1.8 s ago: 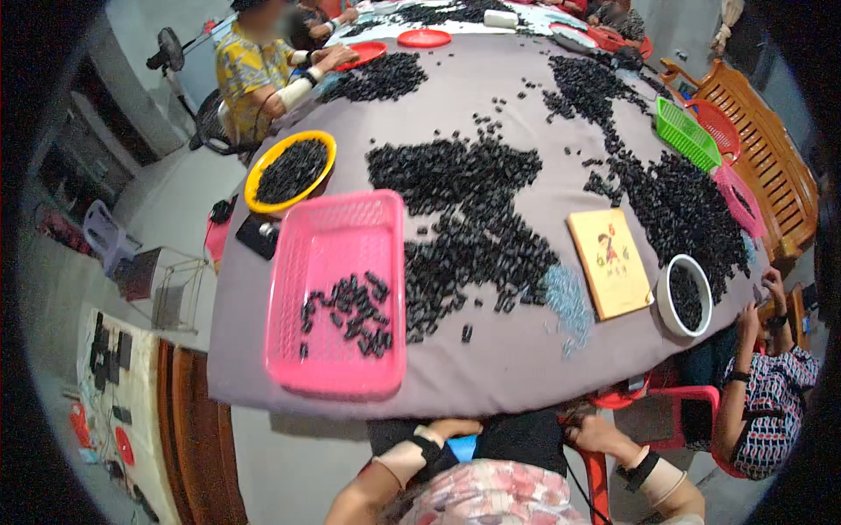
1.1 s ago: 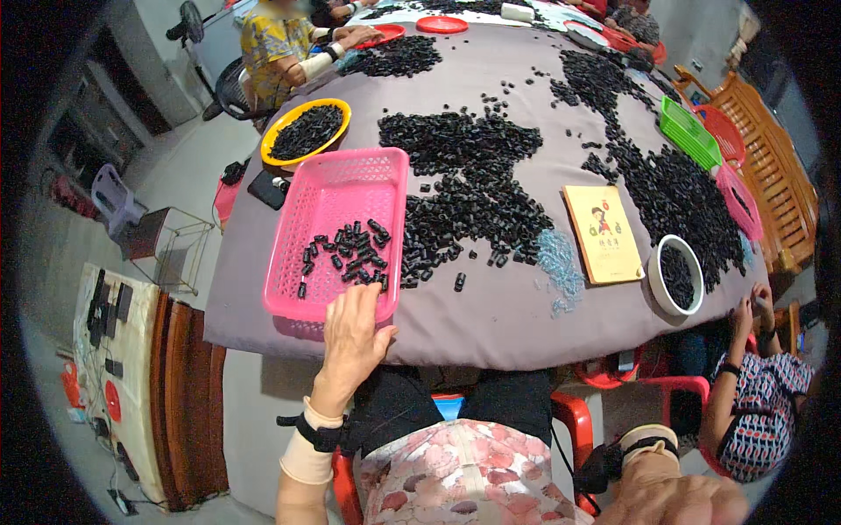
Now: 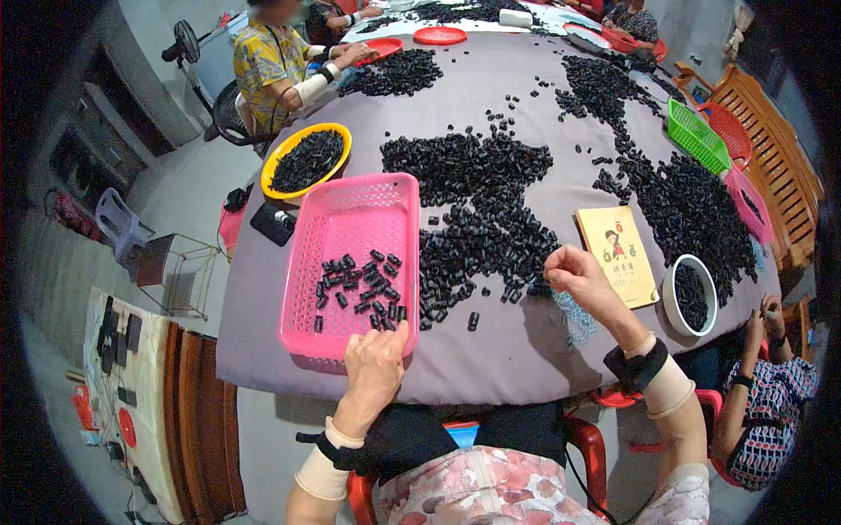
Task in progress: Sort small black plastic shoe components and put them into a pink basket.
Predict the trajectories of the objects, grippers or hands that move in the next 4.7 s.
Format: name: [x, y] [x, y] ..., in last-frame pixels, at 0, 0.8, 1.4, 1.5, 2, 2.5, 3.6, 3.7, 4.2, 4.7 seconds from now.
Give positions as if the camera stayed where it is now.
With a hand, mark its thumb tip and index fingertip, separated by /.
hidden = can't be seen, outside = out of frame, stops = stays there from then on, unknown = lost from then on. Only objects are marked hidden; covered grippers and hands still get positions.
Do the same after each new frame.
pink plastic basket: [353, 266] [341, 284] [350, 281] [346, 282] [341, 275] [340, 271] [337, 263] [339, 261] stops
handful of black plastic components: [414, 159] [405, 162] [410, 178] [419, 188] [463, 230] [457, 242] hidden hidden hidden hidden
left hand: [394, 348]/[404, 325] [385, 366]/[386, 341] [383, 374]/[388, 342] [381, 372]/[386, 342] [383, 358]/[386, 336] [378, 362]/[385, 336] [399, 340]/[386, 321] [397, 341]/[384, 319] [448, 349]/[446, 334] [523, 392]/[526, 384]
right hand: [549, 273]/[549, 271] [395, 154]/[396, 150] [387, 177]/[383, 169] [398, 189]/[393, 185] [456, 233]/[446, 226] [462, 162]/[463, 151] [524, 257]/[517, 244] [554, 270]/[545, 264] [643, 301]/[628, 300] [689, 377]/[676, 379]

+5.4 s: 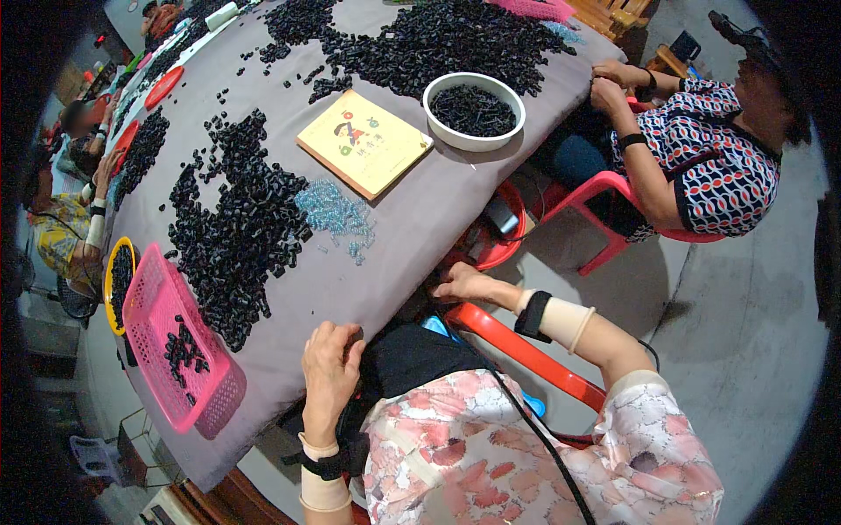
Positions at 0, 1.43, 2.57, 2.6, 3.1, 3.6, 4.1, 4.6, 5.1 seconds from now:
left hand: [361, 345]/[356, 336] [360, 343]/[356, 334] [369, 375]/[376, 363] [357, 376]/[366, 367] [463, 367]/[470, 349] [560, 428]/[579, 376] [531, 395]/[530, 386] [402, 294]/[408, 288] [324, 305]/[334, 275]
right hand: [432, 296]/[446, 292] [489, 267]/[494, 270] [320, 402]/[321, 398] [325, 393]/[325, 392] [204, 279]/[212, 275] [232, 283]/[242, 278] [231, 280]/[241, 272] [233, 287]/[246, 275] [246, 258]/[259, 245]

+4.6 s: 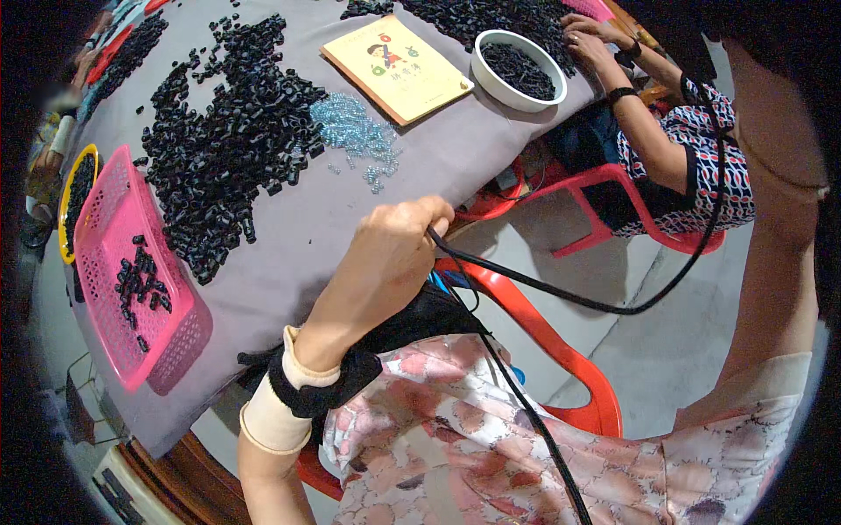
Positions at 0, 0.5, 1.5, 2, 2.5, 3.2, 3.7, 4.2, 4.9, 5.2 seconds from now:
left hand: [441, 229]/[443, 224] [416, 205]/[445, 166] [486, 381]/[496, 367] [490, 336]/[498, 319] [261, 260]/[261, 259] [443, 263]/[422, 217] [448, 244]/[444, 218] [417, 204]/[441, 210] [540, 359]/[557, 325] [542, 363]/[580, 257]
right hand: [263, 164]/[275, 159] [323, 109]/[325, 110] [469, 177]/[457, 184] [434, 173]/[424, 183] [324, 201]/[325, 200] [263, 173]/[261, 175] [292, 181]/[286, 175] [297, 160]/[294, 156] [297, 117]/[297, 117] [329, 103]/[330, 103]

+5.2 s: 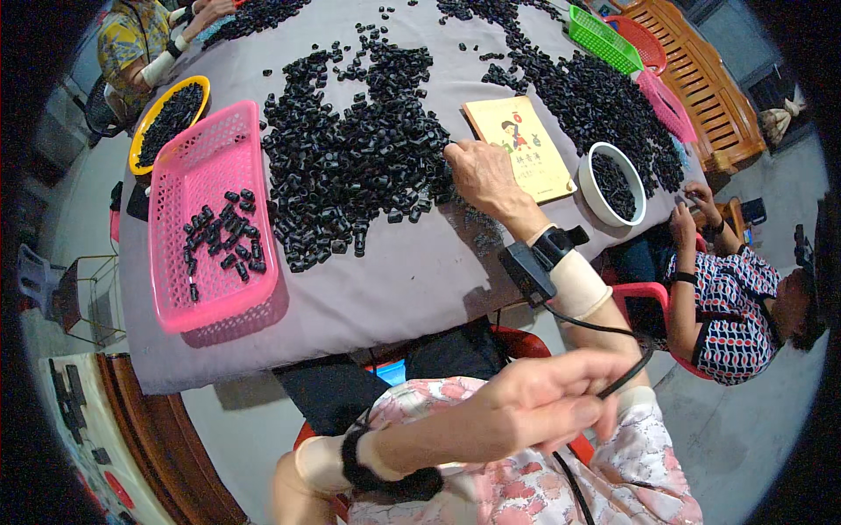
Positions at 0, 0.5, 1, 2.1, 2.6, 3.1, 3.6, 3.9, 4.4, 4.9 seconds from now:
left hand: [594, 418]/[627, 361] [483, 348]/[486, 332] [355, 284]/[354, 277] [386, 274]/[378, 264] [365, 269]/[372, 256] [360, 268]/[364, 254] [361, 273]/[370, 256] [360, 268]/[371, 255] stops
right hand: [456, 160]/[457, 160] [441, 167]/[441, 162] [432, 249]/[430, 246] [396, 262]/[387, 262] [385, 278]/[381, 262] [373, 294]/[366, 267] [373, 291]/[371, 270] [370, 289]/[365, 262] [374, 277]/[375, 250] [376, 271]/[379, 245]

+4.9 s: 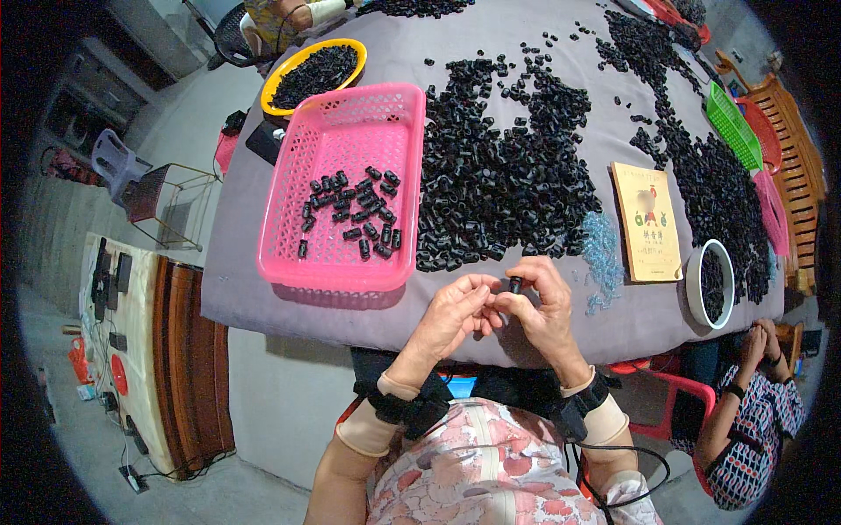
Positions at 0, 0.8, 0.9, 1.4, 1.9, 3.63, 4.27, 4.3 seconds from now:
small black plastic shoe component: [515, 285] [444, 266] [390, 231] hidden hidden hidden hidden hidden
left hand: [481, 285]/[496, 280] [438, 274]/[436, 258] [386, 237]/[380, 220] [467, 279]/[466, 264] [466, 267]/[466, 252] [485, 296]/[496, 282] [479, 286]/[489, 284] [479, 285]/[489, 283]
right hand: [500, 297]/[512, 273] [512, 298]/[516, 271] [524, 289]/[525, 274] [597, 271]/[593, 267] [572, 276]/[579, 272] [504, 291]/[499, 290] [498, 293]/[497, 293] [497, 293]/[496, 293]

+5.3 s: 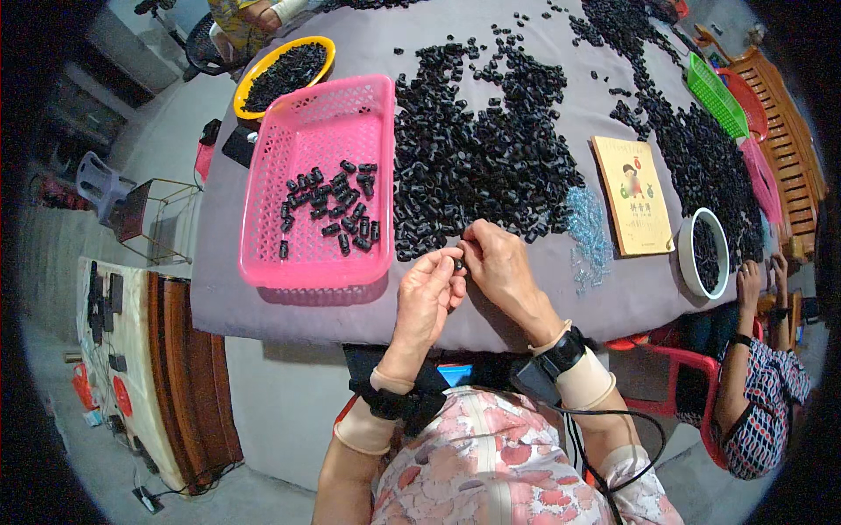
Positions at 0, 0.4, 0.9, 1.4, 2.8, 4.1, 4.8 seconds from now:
left hand: [445, 257]/[457, 251] [469, 255]/[469, 246] [598, 439]/[599, 414] [617, 510]/[628, 485] [590, 304]/[592, 288] [608, 438]/[615, 433] [446, 279]/[447, 274]
right hand: [464, 244]/[473, 240] [486, 204]/[490, 203] [511, 159]/[518, 157] [533, 163]/[538, 163] [523, 262]/[527, 253] [504, 107]/[499, 124] [493, 263]/[497, 258]

